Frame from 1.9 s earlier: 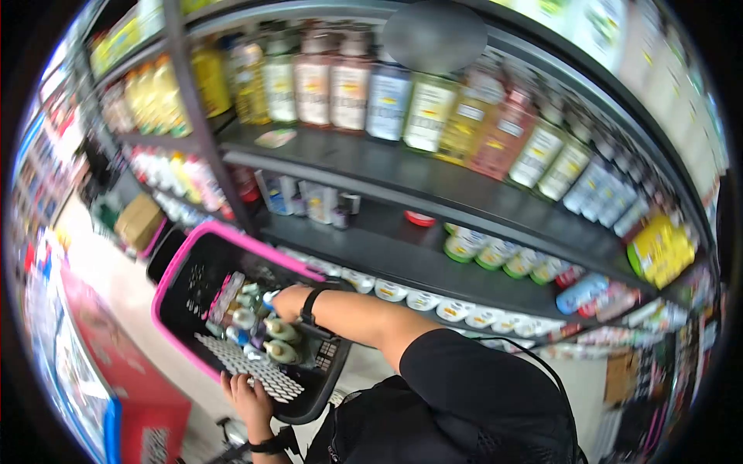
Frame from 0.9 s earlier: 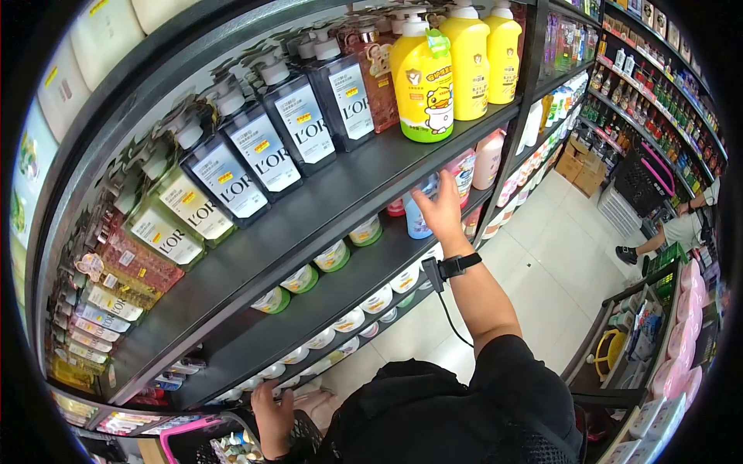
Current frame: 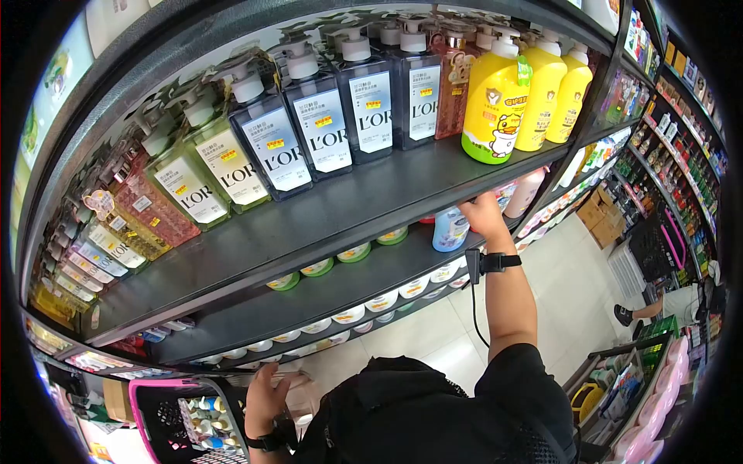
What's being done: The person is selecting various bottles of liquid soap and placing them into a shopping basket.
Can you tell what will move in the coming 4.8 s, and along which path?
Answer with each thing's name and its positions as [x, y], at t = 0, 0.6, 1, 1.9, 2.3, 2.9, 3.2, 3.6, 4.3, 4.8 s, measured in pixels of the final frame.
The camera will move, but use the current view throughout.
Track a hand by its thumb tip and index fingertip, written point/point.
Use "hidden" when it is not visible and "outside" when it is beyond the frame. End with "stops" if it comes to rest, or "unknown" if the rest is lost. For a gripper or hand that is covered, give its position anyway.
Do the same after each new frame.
light blue pump bottle: [452, 229] [452, 230] [437, 261] [225, 451] outside [224, 446] [246, 432] [254, 425] [260, 427] [227, 441]
left hand: [287, 382]/[275, 367] [294, 383]/[282, 370] [299, 386]/[293, 374] outside/[208, 455] outside outside stops
right hand: [458, 198]/[458, 188] [451, 219]/[454, 201] [444, 259]/[444, 233] outside/[185, 463] outside [209, 445]/[197, 435] [237, 431]/[228, 424] [242, 423]/[241, 416] [253, 423]/[252, 418] [206, 440]/[205, 433]

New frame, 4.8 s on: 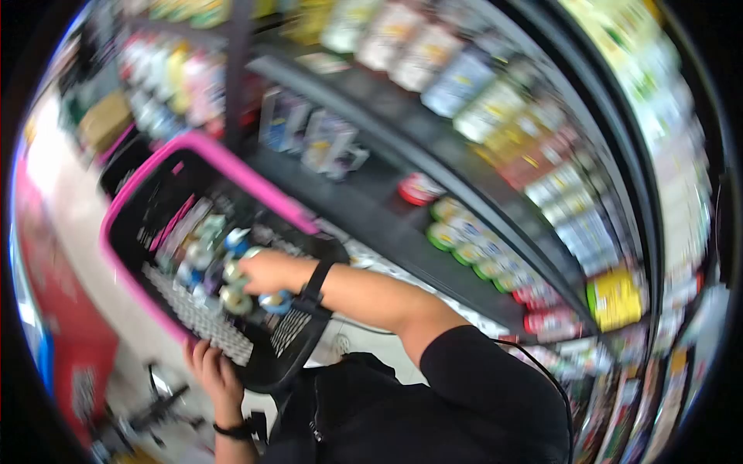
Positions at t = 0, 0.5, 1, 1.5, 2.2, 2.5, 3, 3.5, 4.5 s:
pink pump bottle with gold pump: [550, 321] [550, 321] [550, 321] [551, 321] [548, 322] [550, 324] [536, 345] [512, 349] [378, 408]
left hand: [220, 359]/[219, 350] [281, 356]/[267, 352] [481, 349]/[481, 347] [493, 350]/[493, 348] [495, 349]/[492, 348] [501, 349]/[498, 347] [514, 361]/[521, 342] [505, 371]/[500, 341] [372, 429]/[352, 391]
right hand: [250, 288]/[251, 279] [413, 321]/[414, 316] [548, 336]/[553, 335] [552, 324]/[563, 323] [550, 322]/[558, 320] [552, 323]/[561, 321] [542, 349]/[545, 333] [543, 353]/[532, 325] [416, 424]/[406, 401]

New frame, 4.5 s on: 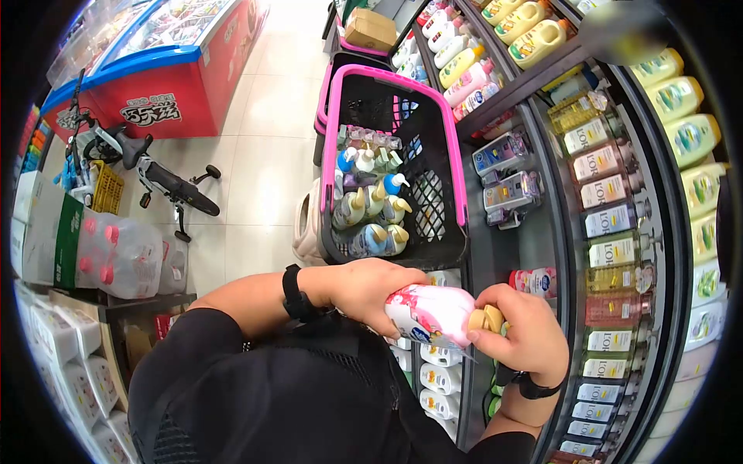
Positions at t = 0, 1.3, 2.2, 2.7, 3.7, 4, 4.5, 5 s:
pink pump bottle with gold pump: [433, 317] [365, 229] [349, 237] [363, 238] stops
left hand: [395, 336]/[428, 290] [346, 197]/[348, 187] [348, 197]/[354, 187] [346, 199]/[352, 190] [442, 390]/[449, 388] [459, 438]/[465, 436] [459, 440]/[465, 437] [454, 435]/[463, 432]
right hand: [468, 335]/[484, 307] [369, 229]/[381, 225] [356, 241]/[353, 240] [375, 199]/[376, 207] outside outside outside outside

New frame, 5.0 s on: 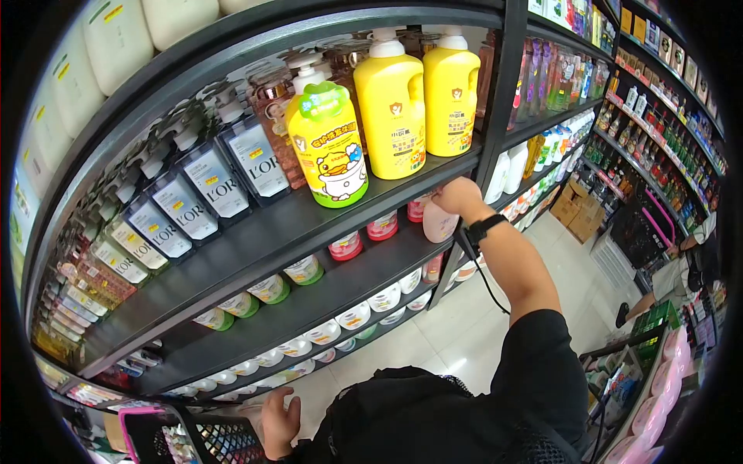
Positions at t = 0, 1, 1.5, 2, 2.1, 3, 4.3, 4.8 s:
pale pink bottle with handle: [440, 217] [269, 423] outside outside outside outside outside outside
left hand: [297, 401]/[290, 392] [245, 449]/[253, 425] outside outside outside outside outside outside
right hand: [437, 198]/[441, 192] [251, 442]/[230, 429] outside outside outside outside outside outside

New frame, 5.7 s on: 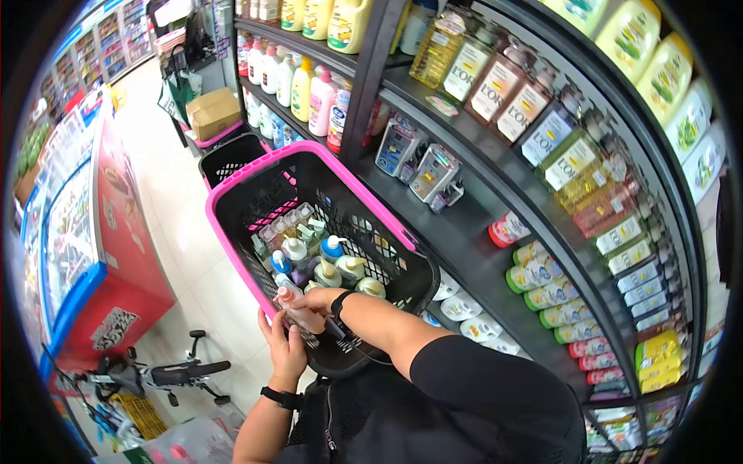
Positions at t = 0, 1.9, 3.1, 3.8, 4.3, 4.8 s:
left hand: [294, 329]/[284, 312] [308, 338]/[305, 326] unknown
right hand: [289, 305]/[302, 310] [435, 461]/[433, 463] unknown

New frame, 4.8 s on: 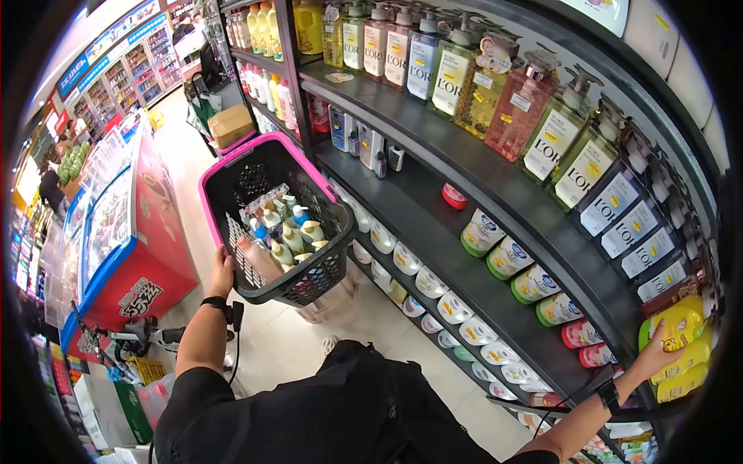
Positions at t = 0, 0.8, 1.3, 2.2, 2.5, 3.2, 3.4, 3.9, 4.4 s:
yellow duck pump bottle: [674, 326] [521, 296] [265, 229] [233, 213] [232, 212] [254, 204] [257, 213] [248, 218] [243, 225]
left hand: [230, 256]/[224, 244] [244, 261]/[226, 238] [257, 272]/[270, 222] [242, 239]/[224, 213] [240, 236]/[223, 216] [234, 251]/[230, 244] stops
right hand: [668, 320]/[685, 342] [505, 339]/[539, 294] [253, 262]/[278, 208] [220, 197]/[229, 182] [222, 197]/[231, 182] [253, 190]/[266, 181] [256, 196]/[270, 189] [244, 215]/[254, 203] [241, 231]/[244, 219]

